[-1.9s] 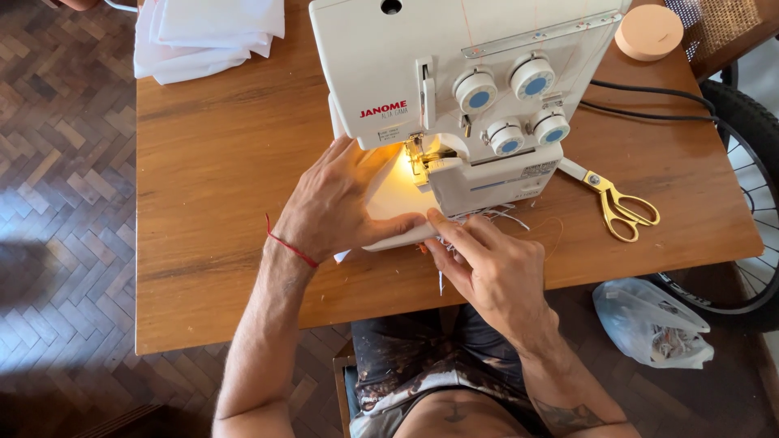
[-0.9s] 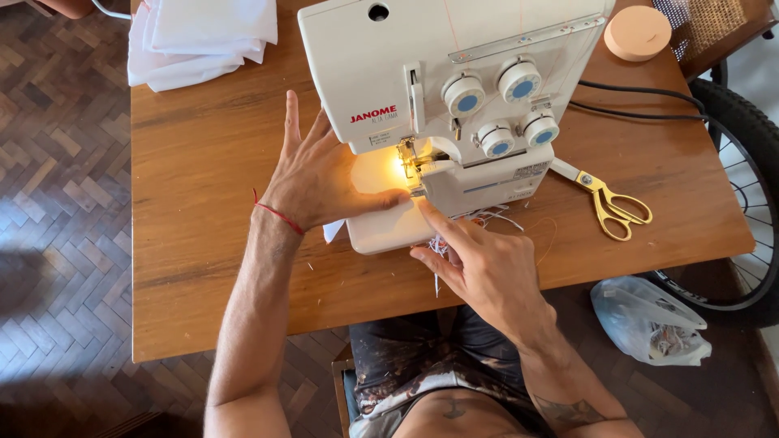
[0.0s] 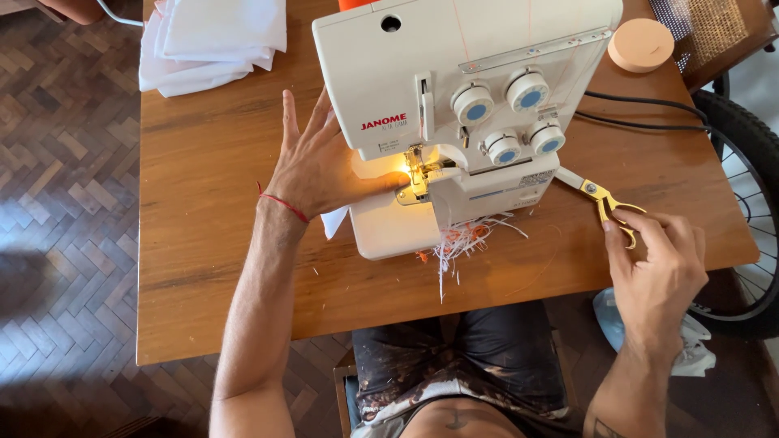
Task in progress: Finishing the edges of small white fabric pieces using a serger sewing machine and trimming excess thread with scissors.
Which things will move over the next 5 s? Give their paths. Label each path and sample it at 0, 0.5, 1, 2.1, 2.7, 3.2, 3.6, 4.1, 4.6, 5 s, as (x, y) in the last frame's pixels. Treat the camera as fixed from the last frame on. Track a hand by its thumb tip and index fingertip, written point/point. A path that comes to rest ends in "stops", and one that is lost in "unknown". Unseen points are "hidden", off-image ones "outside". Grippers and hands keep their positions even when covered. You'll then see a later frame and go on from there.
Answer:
white fabric piece with orange stitched edge: (363, 168) (331, 209) (322, 188) (309, 224) (283, 235) (276, 263) (286, 267) (280, 252) (289, 242) (304, 240)
gold-handled scissors: (601, 198) (603, 200) (647, 220) (398, 250) (356, 331) (324, 332) (322, 329) (320, 317) (329, 292) (344, 287)
left hand: (409, 183)/(394, 105) (401, 169)/(384, 91) (355, 131)/(343, 97) (288, 169)/(288, 149) (281, 176)/(280, 169) (290, 210)/(286, 210) (296, 213)/(294, 221) (277, 212)/(279, 225) (313, 226)/(310, 236) (311, 218)/(308, 230)
right hand: (609, 220)/(618, 214) (617, 234)/(622, 213) (649, 256)/(700, 227) (430, 254)/(390, 280) (404, 373)/(379, 366) (371, 352)/(357, 357) (370, 348)/(358, 354) (367, 344)/(358, 348) (361, 333)/(359, 328) (369, 332)/(375, 326)

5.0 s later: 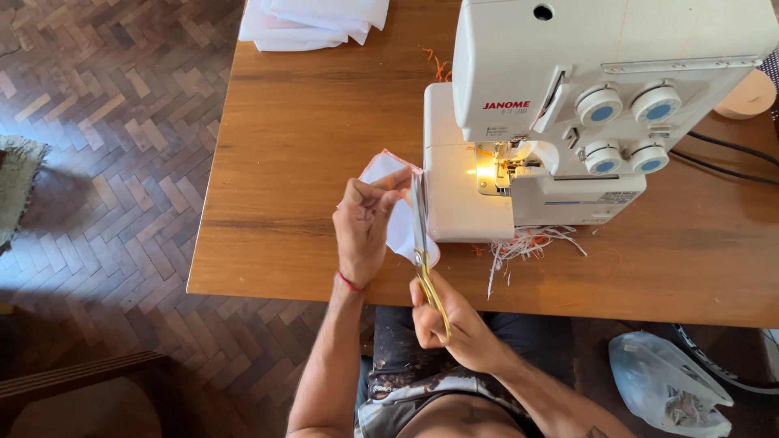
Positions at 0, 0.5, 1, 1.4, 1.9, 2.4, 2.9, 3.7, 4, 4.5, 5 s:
white fabric piece with orange stitched edge: (397, 209) (409, 215) (409, 215) (409, 215) (352, 233) outside outside outside outside (540, 401) (488, 418)
gold-handled scissors: (422, 262) (708, 264) (686, 239) (676, 228) (667, 219) (679, 233) stops
left hand: (391, 193)/(383, 204) (384, 204)/(404, 212) (554, 210)/(546, 224) (405, 194)/(404, 183) (373, 206)/(373, 187) (437, 396)/(457, 387) (440, 379)/(408, 363) outside/(482, 432) outside (465, 366)/(457, 332) (370, 286)/(366, 321)
right hand: (426, 312)/(422, 310) (660, 306)/(649, 271) (659, 264)/(685, 262) (654, 256)/(684, 249) (668, 241)/(698, 221) (469, 391)/(464, 325) (466, 375)/(471, 363) outside/(533, 423) outside/(521, 428) outside outside/(532, 394)

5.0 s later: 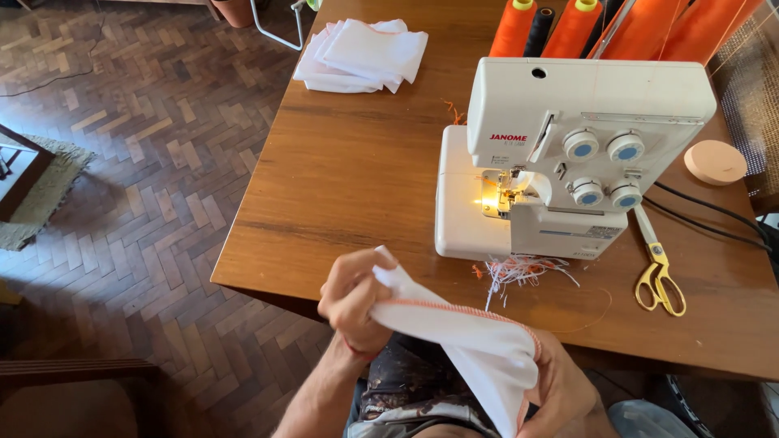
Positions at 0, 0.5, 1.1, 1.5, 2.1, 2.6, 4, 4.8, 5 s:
white fabric piece with orange stitched edge: (475, 343) (468, 351) (492, 319) (409, 292) (483, 271) (428, 254) (433, 272) (429, 253) (428, 245)
left hand: (385, 268)/(377, 300) (426, 402)/(412, 402) (420, 332)/(417, 346) (362, 250)/(358, 277) (417, 306)/(395, 312) (345, 270)/(339, 306) (344, 236)/(353, 232) (336, 219)/(328, 205) (339, 216)/(328, 209)
right hand: outside/(517, 387) (527, 310)/(582, 303) (570, 272)/(595, 297) (478, 380)/(500, 358) (564, 262)/(572, 296) (506, 279)/(530, 305) (513, 238)/(511, 235) (527, 218)/(525, 212) (524, 212)/(525, 208)

